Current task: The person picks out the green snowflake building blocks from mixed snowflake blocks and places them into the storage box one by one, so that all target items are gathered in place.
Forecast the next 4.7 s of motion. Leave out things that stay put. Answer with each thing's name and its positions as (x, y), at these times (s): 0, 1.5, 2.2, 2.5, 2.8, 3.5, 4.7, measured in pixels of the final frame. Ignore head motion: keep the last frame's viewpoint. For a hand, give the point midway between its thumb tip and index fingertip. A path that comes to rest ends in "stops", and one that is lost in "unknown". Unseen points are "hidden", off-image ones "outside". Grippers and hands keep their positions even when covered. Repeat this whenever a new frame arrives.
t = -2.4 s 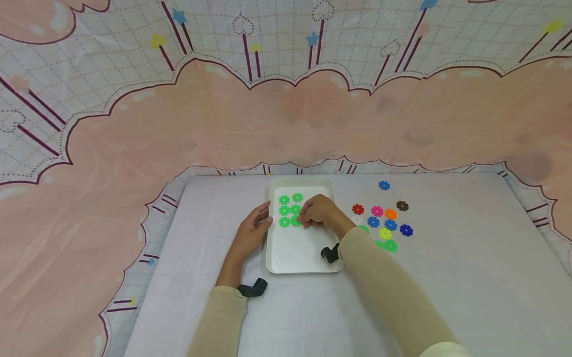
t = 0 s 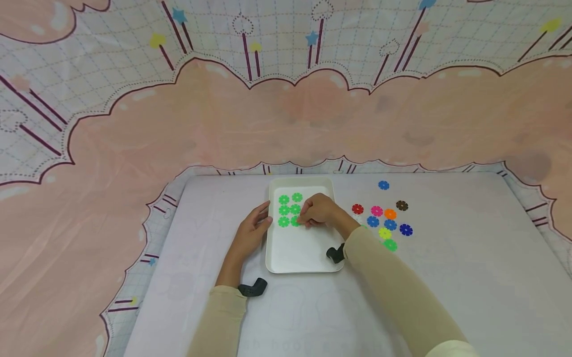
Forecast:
right hand: (294, 220) (329, 223) (347, 235) (349, 242) (350, 244) (353, 243) (353, 241)

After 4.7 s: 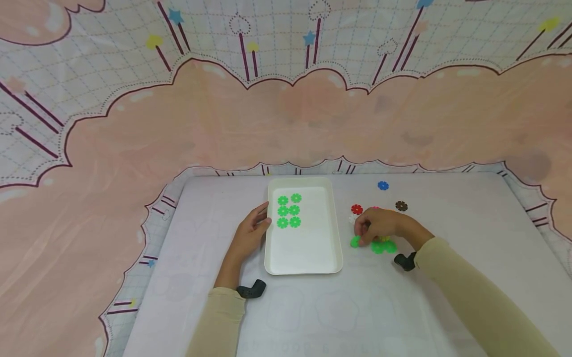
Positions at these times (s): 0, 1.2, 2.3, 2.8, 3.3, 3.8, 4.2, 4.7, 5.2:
green snowflake block: (356, 242) (342, 218) (306, 219) (292, 226) (286, 231) stops
right hand: (353, 241) (338, 217) (301, 217) (288, 223) (283, 228) stops

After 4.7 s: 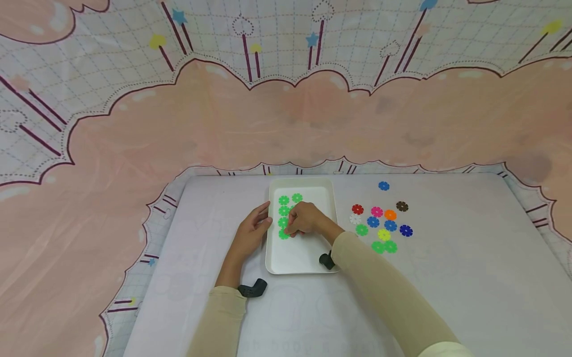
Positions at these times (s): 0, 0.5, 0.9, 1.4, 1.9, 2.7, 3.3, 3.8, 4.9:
right hand: (282, 231) (283, 232) (283, 231) (286, 226) (299, 217) (331, 213) (356, 217) (374, 231) (381, 246)

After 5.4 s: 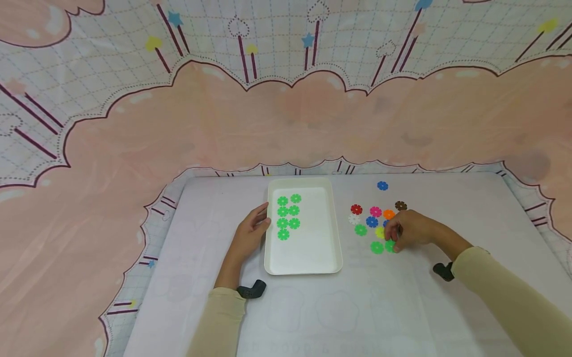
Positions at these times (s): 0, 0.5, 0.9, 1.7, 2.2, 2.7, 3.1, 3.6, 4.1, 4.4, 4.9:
green snowflake block: (391, 246) (392, 245) (392, 246) (381, 241) (355, 231) (334, 225) (316, 224) (298, 227) (296, 232) stops
right hand: (382, 246) (384, 246) (387, 245) (377, 238) (350, 229) (329, 222) (310, 221) (295, 224) (293, 227) stops

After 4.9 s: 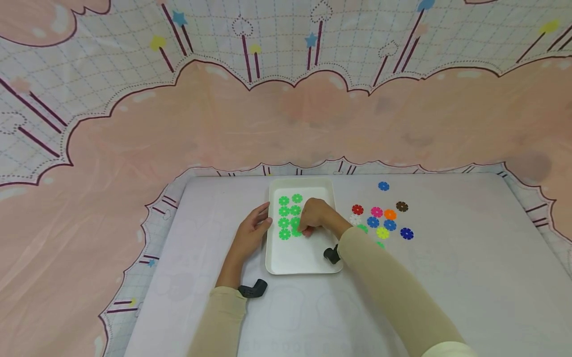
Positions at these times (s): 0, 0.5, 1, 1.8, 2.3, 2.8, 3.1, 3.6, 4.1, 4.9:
right hand: (296, 230) (296, 231) (296, 232) (296, 229) (304, 220) (324, 215) (338, 220) (354, 228) stops

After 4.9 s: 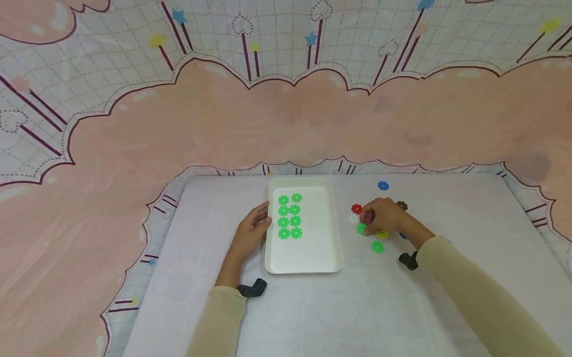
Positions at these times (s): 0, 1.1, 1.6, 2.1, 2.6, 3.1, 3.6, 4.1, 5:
green snowflake block: (362, 229) (360, 227) (349, 221) (330, 219) (309, 221) (293, 233) (288, 240) (287, 244) (284, 245)
right hand: (356, 229) (353, 225) (342, 220) (323, 217) (305, 219) (289, 229) (285, 236) (284, 240) (282, 242)

